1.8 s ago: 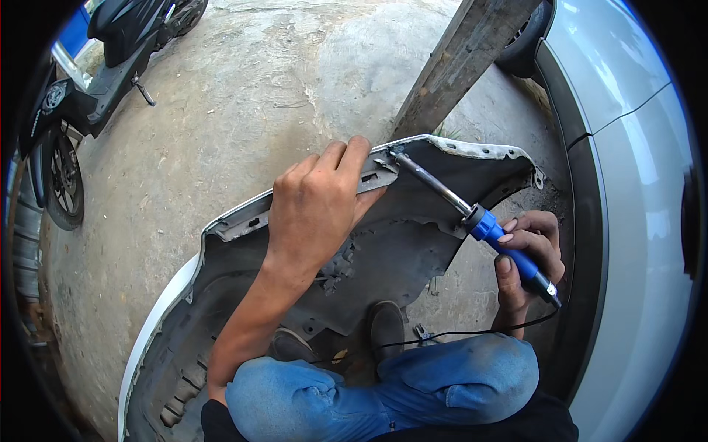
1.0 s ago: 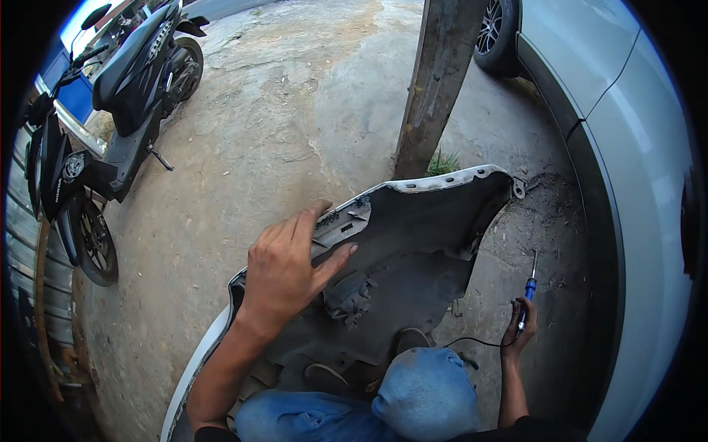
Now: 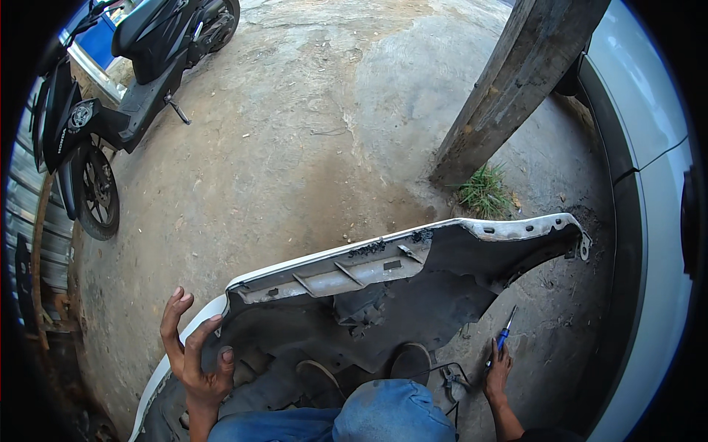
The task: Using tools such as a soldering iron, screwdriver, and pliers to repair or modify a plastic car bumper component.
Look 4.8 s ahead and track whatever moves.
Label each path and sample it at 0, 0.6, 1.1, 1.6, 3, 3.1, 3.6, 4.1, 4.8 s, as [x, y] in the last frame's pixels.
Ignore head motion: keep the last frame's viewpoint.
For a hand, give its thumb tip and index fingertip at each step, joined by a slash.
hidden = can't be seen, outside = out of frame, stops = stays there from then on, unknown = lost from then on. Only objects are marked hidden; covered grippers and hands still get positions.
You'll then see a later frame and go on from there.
blue-handled soldering iron: [504, 335] [508, 333] [569, 299] [549, 278] [546, 276] [546, 276] [546, 274] [548, 275] [542, 279]
white plastic car bumper: [337, 329] [337, 329] [345, 325] [352, 327] [359, 328] stops
left hand: [228, 347]/[212, 318] [308, 327]/[294, 290] [398, 262]/[385, 211] [403, 271]/[384, 236] [406, 275]/[382, 246] stops
right hand: [494, 369]/[495, 342] [502, 342]/[514, 338] [560, 309]/[559, 302] [542, 305]/[554, 252] [539, 308]/[552, 257] [539, 309]/[554, 257] [538, 305]/[555, 255] [541, 306]/[555, 253] [537, 311]/[551, 260]

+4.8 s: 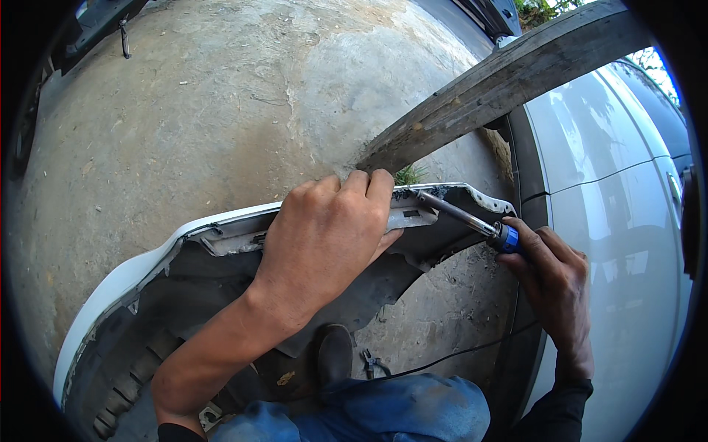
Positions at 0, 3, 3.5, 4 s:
right hand: [499, 264]/[510, 223] [500, 267]/[511, 238] stops

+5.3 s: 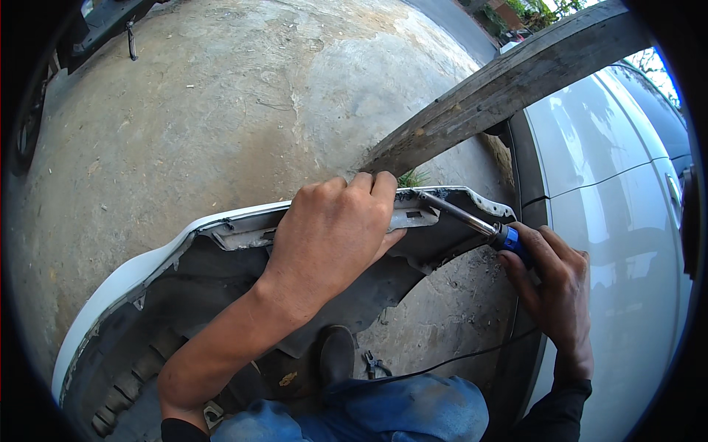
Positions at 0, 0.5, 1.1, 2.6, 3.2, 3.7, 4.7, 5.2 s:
blue-handled soldering iron: [503, 236] [500, 240] [498, 241] [485, 243] [484, 241] [485, 243] [484, 248] [483, 249]
left hand: [384, 233]/[372, 198] [384, 233]/[371, 199] [383, 233]/[370, 199] [370, 229]/[357, 198] [358, 230]/[351, 199] [358, 229]/[354, 198] [357, 229]/[354, 196] [352, 231]/[353, 194]
right hand: [499, 260]/[513, 230] [496, 261]/[509, 231] [496, 262]/[508, 237] [482, 267]/[497, 236] [480, 265]/[495, 235] [481, 269]/[497, 233] [482, 277]/[501, 241] [481, 278]/[504, 240]

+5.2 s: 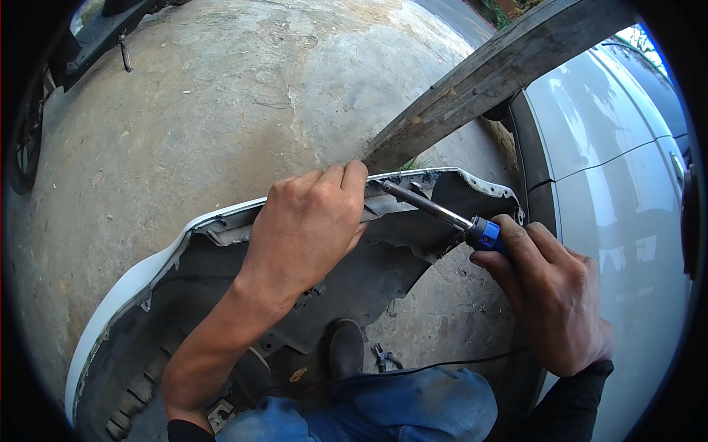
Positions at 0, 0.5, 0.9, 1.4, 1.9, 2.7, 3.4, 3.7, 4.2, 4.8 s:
right hand: [482, 265]/[504, 225] [483, 265]/[504, 225] [483, 263]/[506, 225] [483, 261]/[504, 223] [484, 263]/[507, 226] [484, 263]/[508, 228] [484, 263]/[505, 223] [483, 257]/[504, 217] [490, 252]/[509, 222] [484, 254]/[504, 224]

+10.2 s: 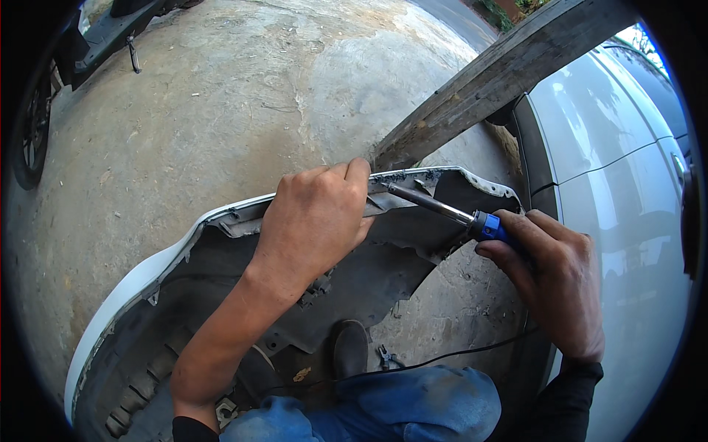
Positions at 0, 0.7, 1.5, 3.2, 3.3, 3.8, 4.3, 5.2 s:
blue-handled soldering iron: [485, 225] [462, 322] [429, 333] [436, 331] stops
white plastic car bumper: [301, 302] [327, 258] [294, 265] [274, 286] stops
small dark-handled pliers: [389, 359] [389, 359] [389, 359] [384, 320] [377, 323] stops
left hand: [357, 215]/[351, 186] [318, 193]/[358, 158] [276, 182]/[301, 134] [318, 304]/[319, 298] [318, 304]/[319, 299] [318, 307]/[322, 295] [321, 306]/[326, 295] [324, 332]/[325, 309]
right hand: [486, 249]/[503, 223] [456, 320]/[449, 326] [421, 344]/[432, 341] [379, 333]/[376, 321] [369, 338]/[369, 325] [364, 332]/[365, 321] stops

